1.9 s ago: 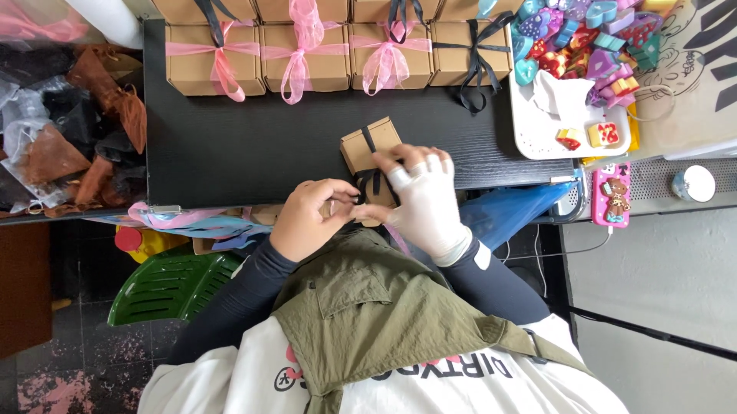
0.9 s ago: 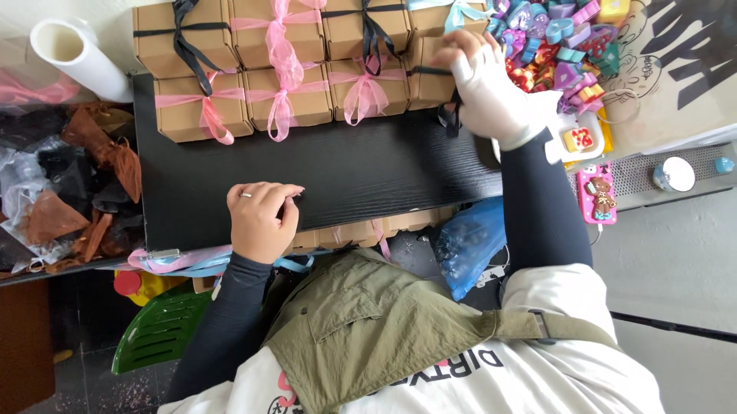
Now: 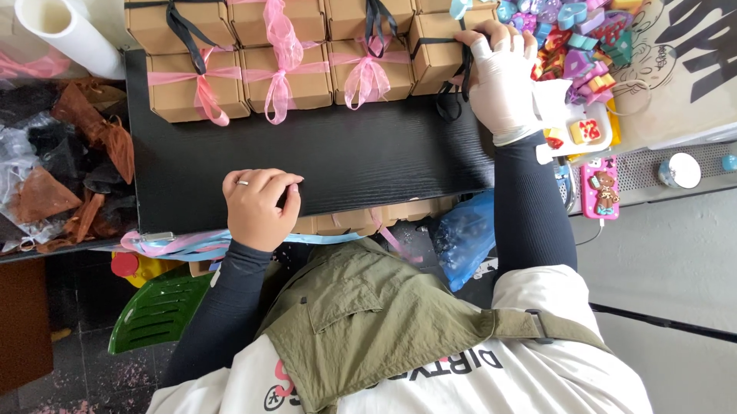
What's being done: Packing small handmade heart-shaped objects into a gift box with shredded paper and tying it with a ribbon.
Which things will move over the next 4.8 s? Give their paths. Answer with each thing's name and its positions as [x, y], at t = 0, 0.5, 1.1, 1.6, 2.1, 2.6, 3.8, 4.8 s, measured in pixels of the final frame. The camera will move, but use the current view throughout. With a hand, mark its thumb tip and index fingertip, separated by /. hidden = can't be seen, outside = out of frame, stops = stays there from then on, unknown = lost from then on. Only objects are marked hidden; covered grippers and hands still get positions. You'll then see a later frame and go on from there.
cardboard gift box with black ribbon: [450, 49] [459, 63] stops
plain cardboard box with hinged lid: hidden hidden hidden hidden [441, 223] [433, 228] [324, 132] [324, 132]
blue plastic bag: [466, 238] [466, 238] [466, 238] [466, 238] [466, 238] [466, 238] [480, 223] [476, 223]
left hand: [293, 183]/[297, 183] [298, 183]/[301, 181] [300, 184]/[301, 182] [298, 184]/[299, 181] [301, 182]/[302, 180] [390, 259]/[393, 250] [299, 170]/[287, 166] [408, 232]/[409, 211]
right hand: [463, 73]/[465, 39] [417, 239]/[407, 236] [421, 203]/[428, 198] [433, 202]/[429, 204] [449, 225]/[440, 223] [458, 221]/[438, 216] [459, 231]/[479, 233] [408, 246]/[410, 216]

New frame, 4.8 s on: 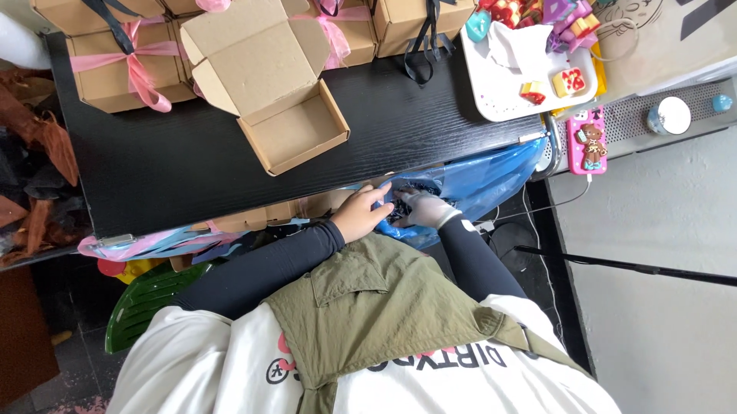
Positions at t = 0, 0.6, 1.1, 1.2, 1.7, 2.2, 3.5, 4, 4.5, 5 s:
blue plastic bag: [461, 190] [468, 185] [474, 187] [478, 184] [446, 197] [476, 182] [496, 175] [432, 197] stops
bunch of dark and white shredded paper: [401, 205] [404, 203] [406, 204] [412, 202] [483, 186] [414, 202] [437, 221] [330, 214] [304, 168] [309, 152]
left hand: [390, 207]/[390, 184] [392, 207]/[388, 180] [386, 214]/[381, 198] [383, 216]/[381, 200] [380, 216]/[381, 205] [389, 222]/[394, 203] [397, 211]/[405, 199] [306, 140]/[359, 125] [307, 169]/[317, 149] [320, 159]/[313, 123]
right hand: [393, 220]/[393, 188] [408, 210]/[399, 196] [403, 200]/[402, 197] [414, 193]/[413, 189] [497, 170]/[481, 177] [459, 177]/[432, 202] [444, 186]/[434, 175] [322, 259]/[308, 186] [288, 182]/[275, 131] [323, 200]/[320, 163]

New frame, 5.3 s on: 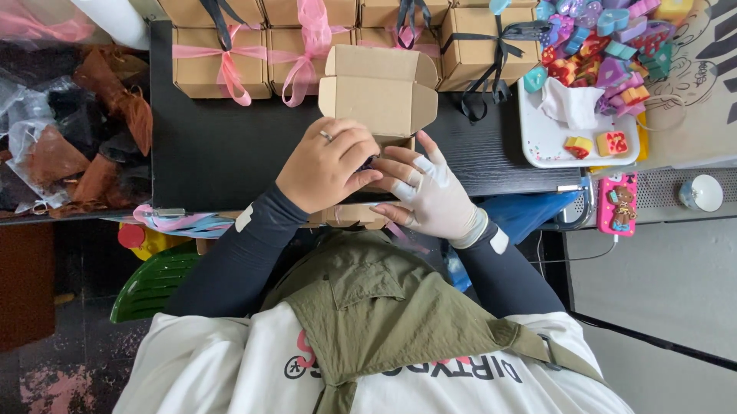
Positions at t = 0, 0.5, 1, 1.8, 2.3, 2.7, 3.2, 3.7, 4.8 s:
left hand: [378, 177]/[374, 150] [368, 198]/[357, 175] [366, 191]/[342, 174] [371, 197]/[348, 173] [369, 196]/[348, 174] [355, 193]/[345, 170] [366, 202]/[354, 164] stops
right hand: [377, 206]/[376, 178] [378, 206]/[384, 178] [385, 195]/[399, 172] [383, 207]/[392, 176] [383, 207]/[407, 187] [381, 207]/[403, 178] [530, 134]/[536, 138] [560, 111]/[581, 114] [617, 90]/[644, 74]

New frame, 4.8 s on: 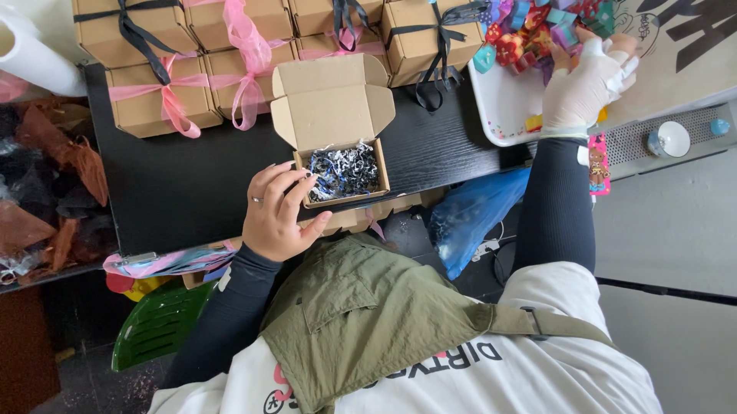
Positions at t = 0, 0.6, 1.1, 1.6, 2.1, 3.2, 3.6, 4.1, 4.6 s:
white wiping cloth: hidden [441, 212] [406, 156] [354, 205] [356, 197] [362, 229] [368, 225] hidden hidden
red heart with blue speckles: hidden [390, 187] [358, 213] [356, 215] [343, 202] [355, 211] [353, 205] [298, 187] [242, 184]
left hand: [329, 209]/[311, 177] [374, 216]/[369, 150] [347, 223]/[369, 185] [342, 222]/[337, 155] [358, 215]/[341, 170] [367, 246]/[358, 188] [357, 227]/[351, 182] [316, 203]/[298, 161] [253, 197]/[230, 160]
right hand: [559, 53]/[580, 33] [394, 188]/[390, 197] [399, 179]/[435, 110] [371, 238]/[358, 174] [355, 208]/[362, 182] [366, 227]/[348, 160] [362, 225]/[345, 162] [415, 151]/[422, 165] [549, 61]/[600, 22]

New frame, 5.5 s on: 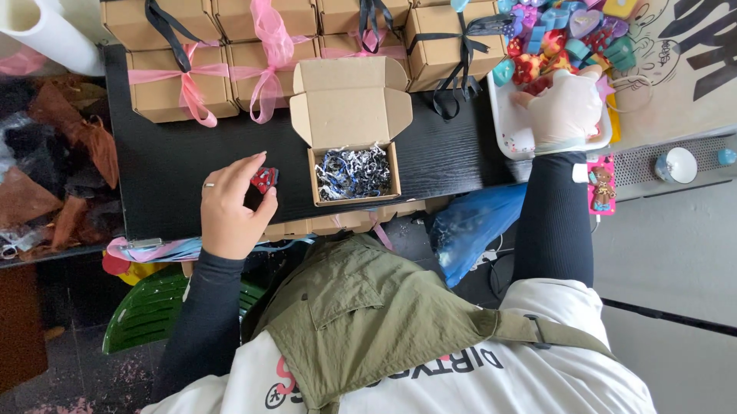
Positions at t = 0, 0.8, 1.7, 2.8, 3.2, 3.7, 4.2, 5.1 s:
white wiping cloth: hidden [449, 220] [382, 201] [365, 201] [385, 248] [377, 234] hidden hidden
red heart with blue speckles: [264, 179] [249, 171] stops
teal and red speckled heart: hidden [421, 236] [375, 218] [366, 229] [372, 234] [341, 230] [210, 190] [213, 187]
left hand: [270, 191]/[262, 157] [352, 213]/[349, 168] [363, 220]/[367, 173] [383, 248]/[375, 207] [382, 268]/[383, 210] [364, 251]/[347, 211] [227, 197]/[206, 181] [236, 184]/[198, 159]
right hand: [514, 99]/[549, 87] [446, 260]/[411, 220] [373, 230]/[368, 185] [412, 205]/[364, 168] [402, 230]/[358, 182] [389, 231]/[347, 208] [513, 83]/[516, 77] [516, 110]/[536, 87]

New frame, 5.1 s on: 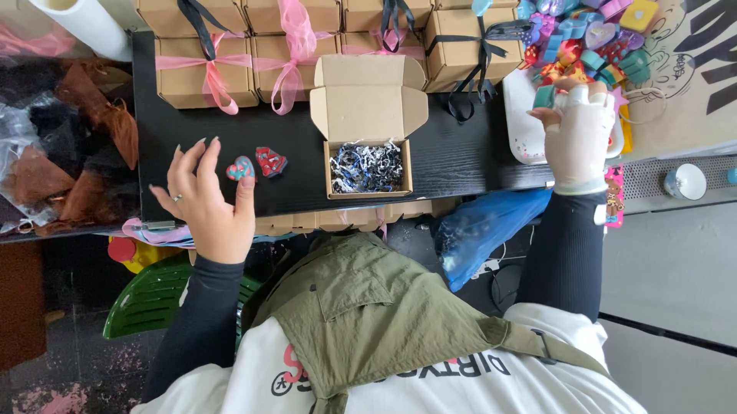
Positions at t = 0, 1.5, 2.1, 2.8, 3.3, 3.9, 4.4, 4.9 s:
white wiping cloth: hidden hidden [388, 216] [393, 258] [536, 124] [520, 113] stops
translucent teal heart: [545, 98] [366, 222] [358, 228] [373, 238] [301, 195] [295, 171] stops
left hand: [255, 172]/[219, 146] [367, 242]/[362, 194] [368, 249]/[360, 208] [376, 258]/[380, 223] [316, 205]/[298, 180] [299, 182]/[283, 149] [78, 134]/[62, 131] [117, 172]/[94, 170]
right hand: [534, 116]/[556, 95] [373, 240]/[375, 206] [398, 202]/[392, 174] [388, 244]/[367, 210] [526, 128]/[539, 124] [530, 118]/[551, 81] [421, 141]/[419, 135] [422, 142]/[419, 137]

